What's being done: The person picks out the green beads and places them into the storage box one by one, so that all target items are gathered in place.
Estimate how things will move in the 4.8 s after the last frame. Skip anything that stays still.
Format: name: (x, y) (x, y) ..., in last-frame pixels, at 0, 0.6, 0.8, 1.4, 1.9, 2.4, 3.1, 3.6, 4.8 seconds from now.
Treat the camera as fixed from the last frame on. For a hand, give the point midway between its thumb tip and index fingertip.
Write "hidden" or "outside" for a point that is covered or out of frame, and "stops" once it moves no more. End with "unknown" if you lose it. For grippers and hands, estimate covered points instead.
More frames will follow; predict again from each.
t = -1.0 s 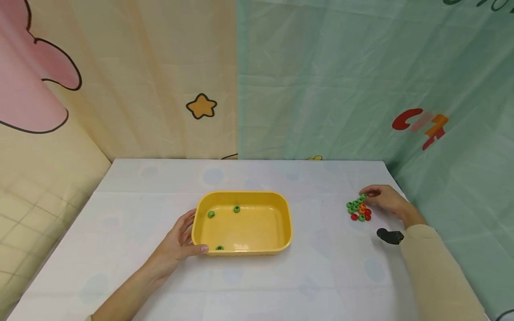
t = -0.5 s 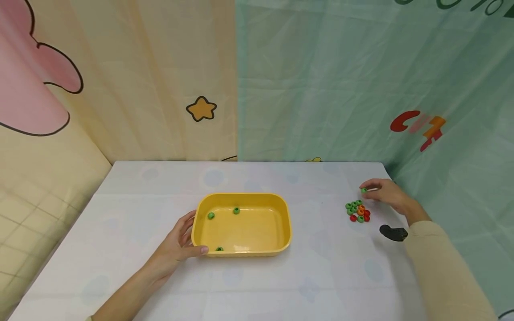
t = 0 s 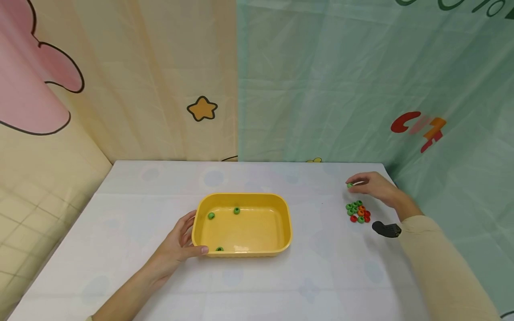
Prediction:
green bead: (349, 185) (330, 183) (324, 182) (299, 187) (279, 189) (256, 191) (261, 210) stops
right hand: (347, 187) (328, 185) (322, 185) (296, 191) (275, 193) (252, 196) (254, 196) (278, 194) (327, 200)

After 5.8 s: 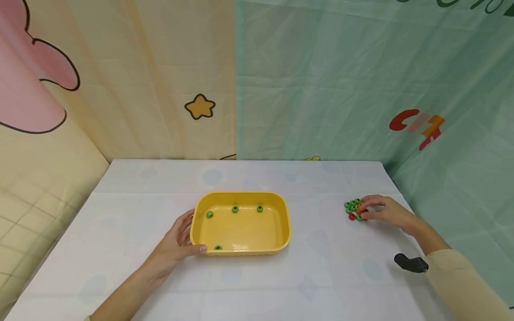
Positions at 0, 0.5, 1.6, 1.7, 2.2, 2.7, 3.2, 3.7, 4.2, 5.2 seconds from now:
green bead: (359, 218) (359, 218) (356, 201) (353, 199) (340, 195) (327, 190) (316, 188) (306, 187) (294, 185) (258, 190)
right hand: (359, 214) (357, 220) (353, 203) (351, 201) (337, 198) (325, 195) (314, 191) (304, 191) (290, 191) (256, 196)

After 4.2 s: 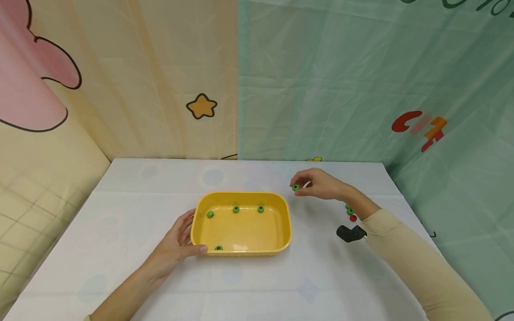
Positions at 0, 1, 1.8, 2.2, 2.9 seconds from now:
green bead: (296, 187) (260, 192) (220, 211) stops
right hand: (291, 192) (257, 196) (259, 195) (275, 194) (309, 193)

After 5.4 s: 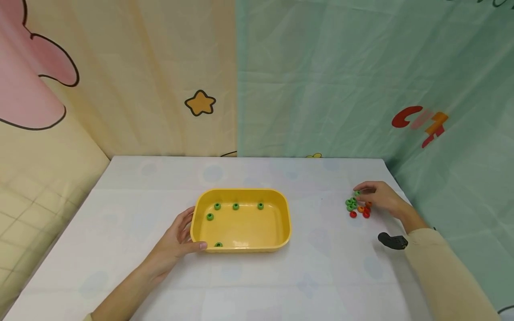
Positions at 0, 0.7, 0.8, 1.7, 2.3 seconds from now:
green bead: (357, 193) (343, 188) (340, 188) (321, 185) (300, 185)
right hand: (354, 195) (340, 190) (338, 189) (318, 187) (297, 187)

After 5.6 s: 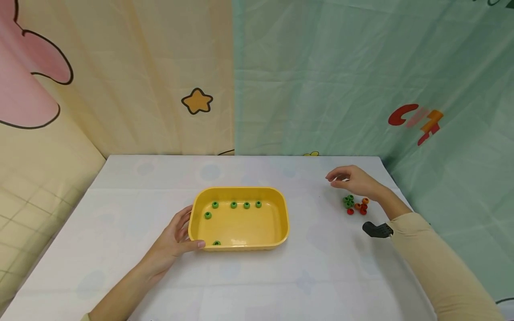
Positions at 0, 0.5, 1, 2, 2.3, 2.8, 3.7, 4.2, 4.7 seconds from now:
green bead: (350, 198) (350, 198) (350, 198) (352, 195) (349, 191) (338, 187) (312, 186) (292, 185) (271, 183)
right hand: (328, 182) (342, 185) (350, 196) (349, 198) (347, 194) (335, 190) (310, 188) (290, 187) (267, 187)

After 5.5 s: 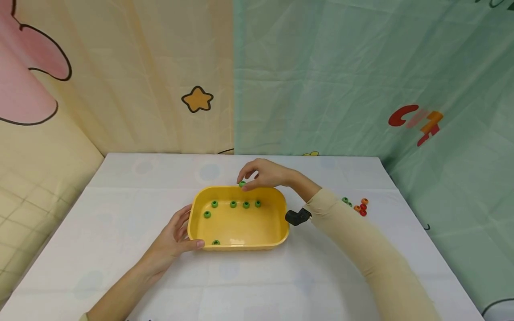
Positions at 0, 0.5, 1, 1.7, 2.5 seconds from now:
green bead: (242, 185) (223, 188) (274, 228) stops
right hand: (237, 187) (218, 192) (224, 192) (255, 188) (288, 186)

